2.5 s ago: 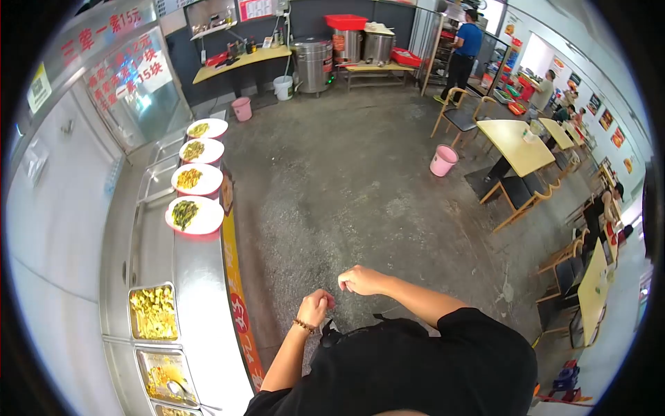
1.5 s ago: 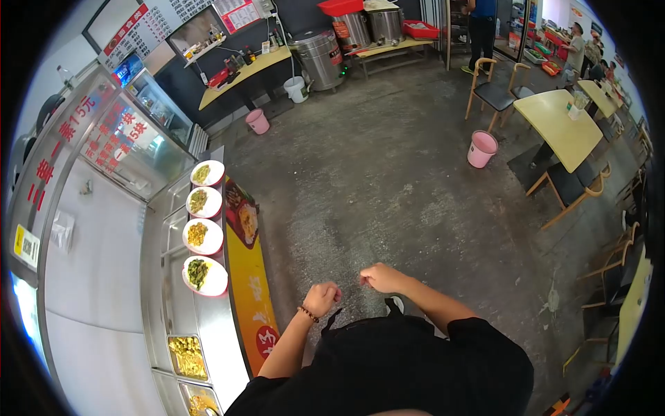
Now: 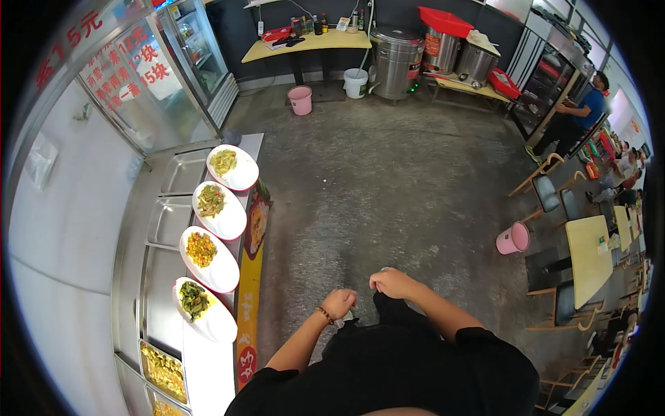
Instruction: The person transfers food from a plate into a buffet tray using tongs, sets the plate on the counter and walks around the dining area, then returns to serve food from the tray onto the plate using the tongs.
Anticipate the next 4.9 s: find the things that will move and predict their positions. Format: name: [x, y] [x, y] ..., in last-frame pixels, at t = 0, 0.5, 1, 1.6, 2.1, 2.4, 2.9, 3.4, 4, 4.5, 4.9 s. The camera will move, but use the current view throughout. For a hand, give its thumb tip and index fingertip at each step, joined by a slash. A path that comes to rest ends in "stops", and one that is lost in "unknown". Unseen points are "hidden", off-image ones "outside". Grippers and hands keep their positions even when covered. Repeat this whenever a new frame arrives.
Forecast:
left hand: [354, 293]/[352, 303] [387, 232]/[381, 242] [395, 212]/[386, 224] [347, 180]/[342, 193] [337, 171]/[334, 184] [324, 152]/[322, 165] [326, 144]/[328, 153] [321, 201]/[321, 201] [352, 296]/[365, 292] [381, 343]/[388, 338] [365, 382]/[374, 375]
right hand: [378, 284]/[375, 287] [407, 222]/[401, 225] [410, 212]/[408, 216] [365, 177]/[365, 178] [348, 166]/[349, 167] [339, 151]/[339, 153] [337, 137]/[339, 140] [310, 165]/[312, 170] [331, 271]/[335, 276] [359, 339]/[362, 336] [334, 383]/[337, 381]

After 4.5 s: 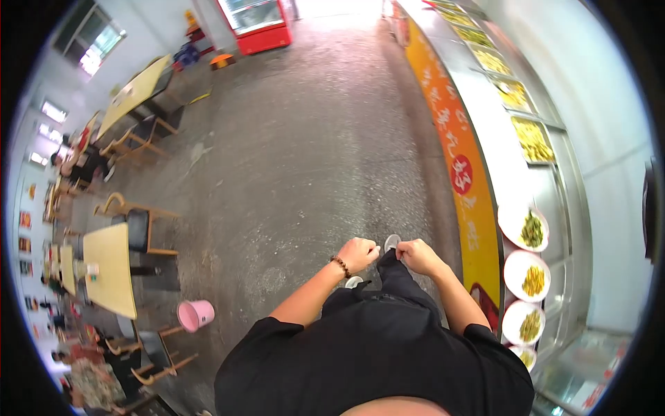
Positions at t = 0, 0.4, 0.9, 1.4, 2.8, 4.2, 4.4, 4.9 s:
left hand: [379, 249]/[369, 253] [392, 202]/[382, 209] [402, 168]/[395, 176] [370, 119]/[360, 131] outside outside outside [375, 9]/[371, 12]
right hand: [404, 253]/[401, 256] [423, 198]/[420, 201] [433, 167]/[428, 169] [392, 113]/[389, 115] outside outside outside outside

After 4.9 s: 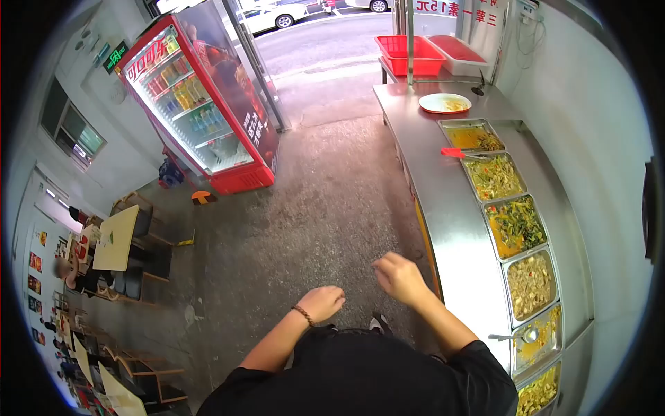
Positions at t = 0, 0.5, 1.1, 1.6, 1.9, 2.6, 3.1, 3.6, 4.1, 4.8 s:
left hand: [345, 300]/[340, 297] [330, 259]/[330, 263] [316, 221]/[319, 222] [339, 198]/[342, 195] [379, 195]/[376, 191] [412, 218]/[411, 216] [383, 217]/[385, 221] [371, 251]/[373, 251] [326, 310]/[330, 311] [347, 346]/[349, 346]
right hand: [380, 273]/[379, 268] [346, 263]/[344, 260] [319, 227]/[323, 225] [347, 206]/[345, 204] [381, 195]/[380, 194] [409, 217]/[411, 219] [379, 218]/[381, 220] [366, 254]/[370, 255] [310, 326]/[313, 325] [325, 359]/[324, 359]

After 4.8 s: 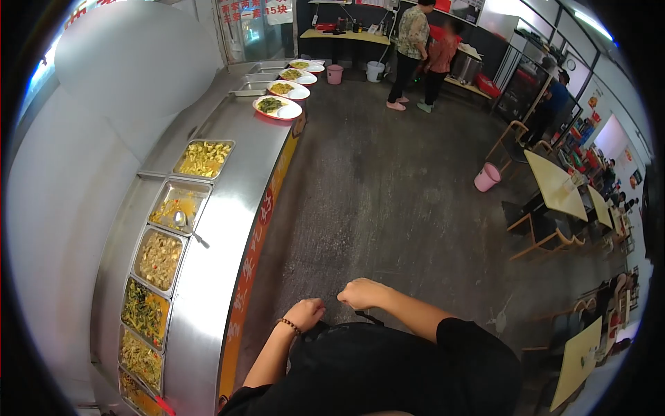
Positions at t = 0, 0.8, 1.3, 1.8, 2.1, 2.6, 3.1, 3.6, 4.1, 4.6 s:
left hand: [323, 311]/[322, 309] [313, 268]/[314, 266] [345, 227]/[338, 230] [373, 211]/[360, 218] [368, 204]/[359, 207] [351, 170]/[352, 170] [340, 151]/[339, 153] [355, 124]/[347, 132] [371, 118]/[364, 124] [362, 107]/[359, 112]
right hand: [348, 303]/[349, 302] [328, 268]/[331, 268] [354, 227]/[353, 230] [389, 211]/[389, 213] [384, 203]/[385, 205] [367, 163]/[368, 165] [353, 151]/[355, 154] [366, 128]/[369, 130] [386, 122]/[387, 124] [377, 106]/[378, 108]

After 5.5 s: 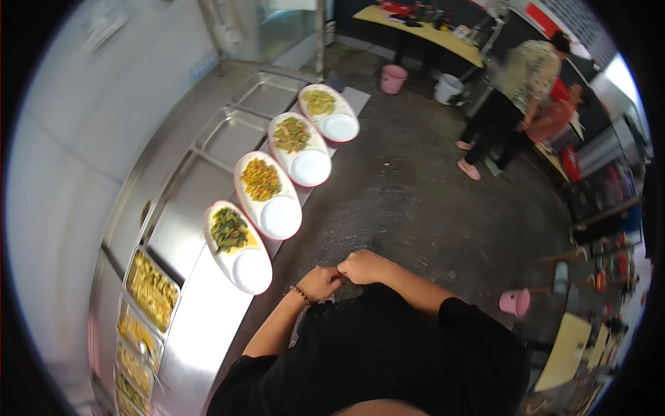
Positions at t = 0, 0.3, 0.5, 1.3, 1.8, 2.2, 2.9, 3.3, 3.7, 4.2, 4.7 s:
left hand: [340, 280]/[341, 278] [345, 258]/[340, 261] [352, 259]/[346, 262] [332, 350]/[334, 351] [322, 412]/[331, 407] outside/[341, 415] outside outside outside outside outside
right hand: [346, 274]/[348, 274] [352, 250]/[353, 250] [359, 251]/[360, 252] [339, 338]/[338, 338] [323, 402]/[322, 401] outside outside outside outside outside outside

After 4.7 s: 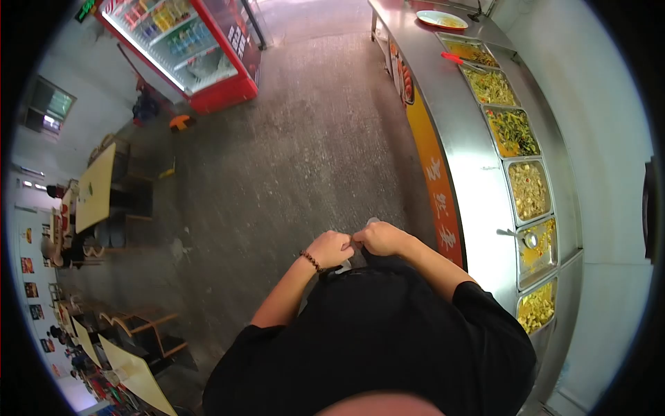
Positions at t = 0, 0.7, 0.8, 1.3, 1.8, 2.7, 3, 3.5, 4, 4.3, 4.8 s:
left hand: [351, 248]/[339, 250] [389, 184]/[377, 185] [386, 181]/[374, 183] [337, 129]/[326, 139] [324, 105]/[319, 119] [376, 50]/[366, 55] [388, 49]/[379, 53] [381, 39]/[376, 42] [377, 28]/[377, 31] [393, 28]/[385, 33] [407, 29]/[404, 30]
right hand: [365, 244]/[361, 244] [394, 190]/[389, 188] [391, 184]/[387, 183] [357, 141]/[354, 140] [337, 116]/[338, 117] [385, 60]/[382, 59] [397, 61]/[393, 61] [391, 48]/[388, 48] [383, 35]/[382, 36] [406, 39]/[407, 39] [440, 45]/[447, 49]

